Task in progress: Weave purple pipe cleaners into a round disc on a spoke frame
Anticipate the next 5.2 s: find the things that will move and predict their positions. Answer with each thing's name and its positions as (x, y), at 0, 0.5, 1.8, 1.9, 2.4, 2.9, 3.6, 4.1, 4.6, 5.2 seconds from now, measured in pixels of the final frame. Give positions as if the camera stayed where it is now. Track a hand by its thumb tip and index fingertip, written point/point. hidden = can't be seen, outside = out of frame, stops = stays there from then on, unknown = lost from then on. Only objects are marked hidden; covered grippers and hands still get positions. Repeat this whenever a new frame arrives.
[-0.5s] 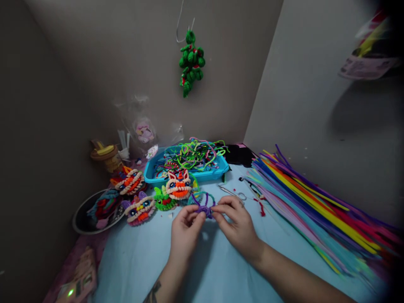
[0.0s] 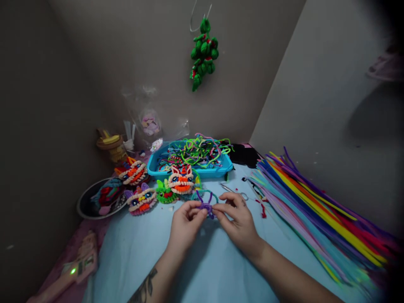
purple and teal spoke frame: (205, 205) (207, 207) (208, 211) (212, 213) (209, 212) (208, 205) stops
left hand: (209, 210)/(201, 206) (213, 214)/(204, 208) (212, 214)/(204, 211) (214, 216)/(207, 214) (211, 218)/(206, 206) (210, 214)/(203, 200) (212, 217)/(198, 196) (212, 218)/(209, 204) (209, 212)/(204, 200) (207, 208)/(202, 197)
right hand: (217, 210)/(212, 209) (216, 210)/(214, 211) (215, 214)/(215, 216) (217, 211)/(217, 214) (213, 211)/(214, 216) (215, 203)/(217, 213) (213, 206)/(216, 215) (214, 208)/(217, 217) (215, 209)/(216, 203) (216, 213)/(208, 212)

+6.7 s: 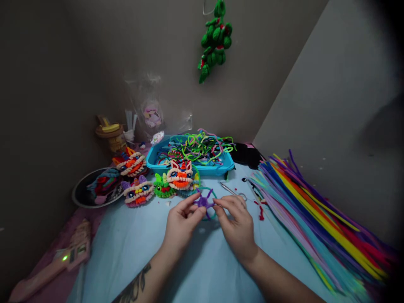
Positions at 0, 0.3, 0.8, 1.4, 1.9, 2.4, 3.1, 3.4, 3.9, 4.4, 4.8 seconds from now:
right hand: (217, 205)/(213, 203) (217, 207)/(213, 204) (215, 208)/(213, 212) (215, 211)/(212, 211) (214, 209)/(215, 213) (212, 207)/(212, 211) (212, 209)/(210, 211) (211, 210)/(209, 214) (215, 209)/(214, 210) (213, 208)/(211, 208) (212, 206)/(214, 214)

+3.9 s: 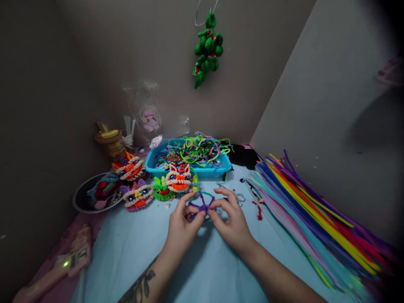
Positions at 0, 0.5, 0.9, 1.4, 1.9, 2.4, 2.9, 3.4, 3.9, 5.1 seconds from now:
purple and teal spoke frame: (203, 206) (203, 212) (205, 210) (207, 215) (205, 215) (205, 212) (202, 204) (202, 205) (198, 202) (202, 206)
left hand: (205, 212)/(195, 195) (206, 215)/(196, 194) (201, 210)/(193, 191) (205, 212)/(195, 195) (208, 213)/(196, 195) (204, 212)/(195, 191) (207, 211)/(190, 189) (206, 212)/(191, 190) (202, 207)/(187, 191) (205, 215)/(193, 201)
right hand: (213, 210)/(212, 211) (211, 210)/(210, 209) (210, 207)/(212, 215) (211, 215)/(203, 213) (214, 210)/(209, 214) (211, 211)/(211, 216) (210, 208)/(210, 212) (210, 208)/(209, 214) (213, 211)/(205, 208) (211, 210)/(211, 216)

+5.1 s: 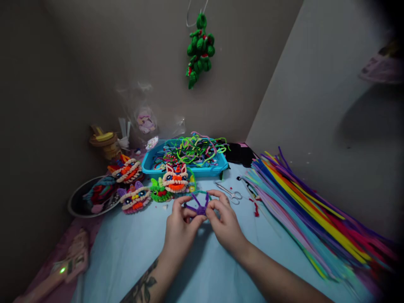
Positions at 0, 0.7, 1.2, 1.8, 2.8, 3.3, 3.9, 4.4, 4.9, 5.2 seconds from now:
purple and teal spoke frame: (199, 205) (201, 206) (200, 206) (196, 204) (201, 214) (205, 215) (207, 215) (204, 215) stops
purple pipe cleaner: hidden hidden hidden hidden hidden hidden hidden (183, 127) (187, 110) (197, 81)
left hand: (202, 214)/(190, 201) (196, 205)/(186, 196) (202, 209)/(190, 198) (196, 206)/(187, 197) (200, 225)/(204, 207) (201, 226)/(203, 205) (203, 228)/(204, 203) (201, 225)/(201, 203) (200, 219)/(203, 209) (198, 215)/(201, 207)
right hand: (208, 209)/(208, 215) (208, 203)/(206, 205) (206, 207)/(208, 214) (268, 173)/(266, 171) (200, 160)/(202, 156) (193, 155)/(193, 152) (182, 150)/(184, 146) (188, 118)/(187, 118) (206, 85)/(206, 85) (228, 40)/(228, 38)

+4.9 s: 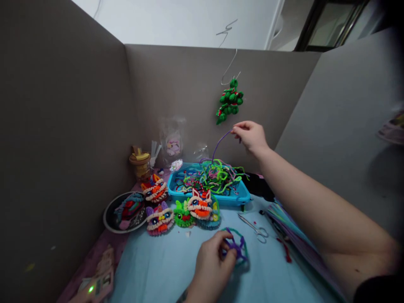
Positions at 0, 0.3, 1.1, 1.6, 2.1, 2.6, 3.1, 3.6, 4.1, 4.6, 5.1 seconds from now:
purple and teal spoke frame: (234, 247) (235, 246) (232, 243) (225, 230) (241, 236) (238, 235) (212, 210) (205, 211) (226, 227) (226, 234) (235, 241)
purple pipe cleaner: (219, 141) (234, 123) (237, 120) (224, 175) (242, 209) (250, 219) (244, 217) (233, 223) (272, 244) (274, 250) (246, 244)
left hand: (233, 252)/(235, 241) (231, 247)/(232, 238) (230, 242)/(223, 233) (223, 227)/(215, 223) (240, 245)/(233, 233) (232, 235)/(227, 236) (207, 223)/(207, 225) (195, 218)/(195, 223) (227, 236)/(228, 242) (226, 239)/(227, 234) (235, 243)/(231, 229)
right hand: (240, 125)/(239, 125) (264, 100)/(264, 98) (253, 122)/(255, 122) (247, 176)/(249, 174) (268, 216)/(270, 215) (279, 215)/(281, 215) (282, 214)/(281, 212) (273, 223)/(270, 228) (246, 240)/(240, 227) (253, 241)/(246, 236) (250, 245)/(245, 241)

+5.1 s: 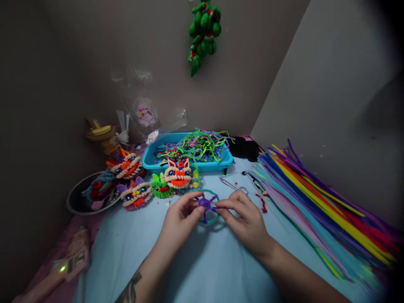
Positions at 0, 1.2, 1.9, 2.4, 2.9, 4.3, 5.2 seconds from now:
purple pipe cleaner: (217, 208) (212, 211) (256, 222) (246, 212) (252, 213) (234, 218) (227, 198)
left hand: (205, 208)/(204, 196) (205, 210)/(202, 197) (203, 214)/(201, 199) (198, 214)/(205, 212) (200, 219)/(212, 218) (202, 214)/(198, 191) (201, 217)/(199, 197)
right hand: (220, 208)/(215, 205) (215, 214)/(210, 211) (216, 210)/(218, 217) (217, 216)/(213, 203) (217, 218)/(212, 211) (217, 217)/(211, 218) (219, 217)/(214, 211)

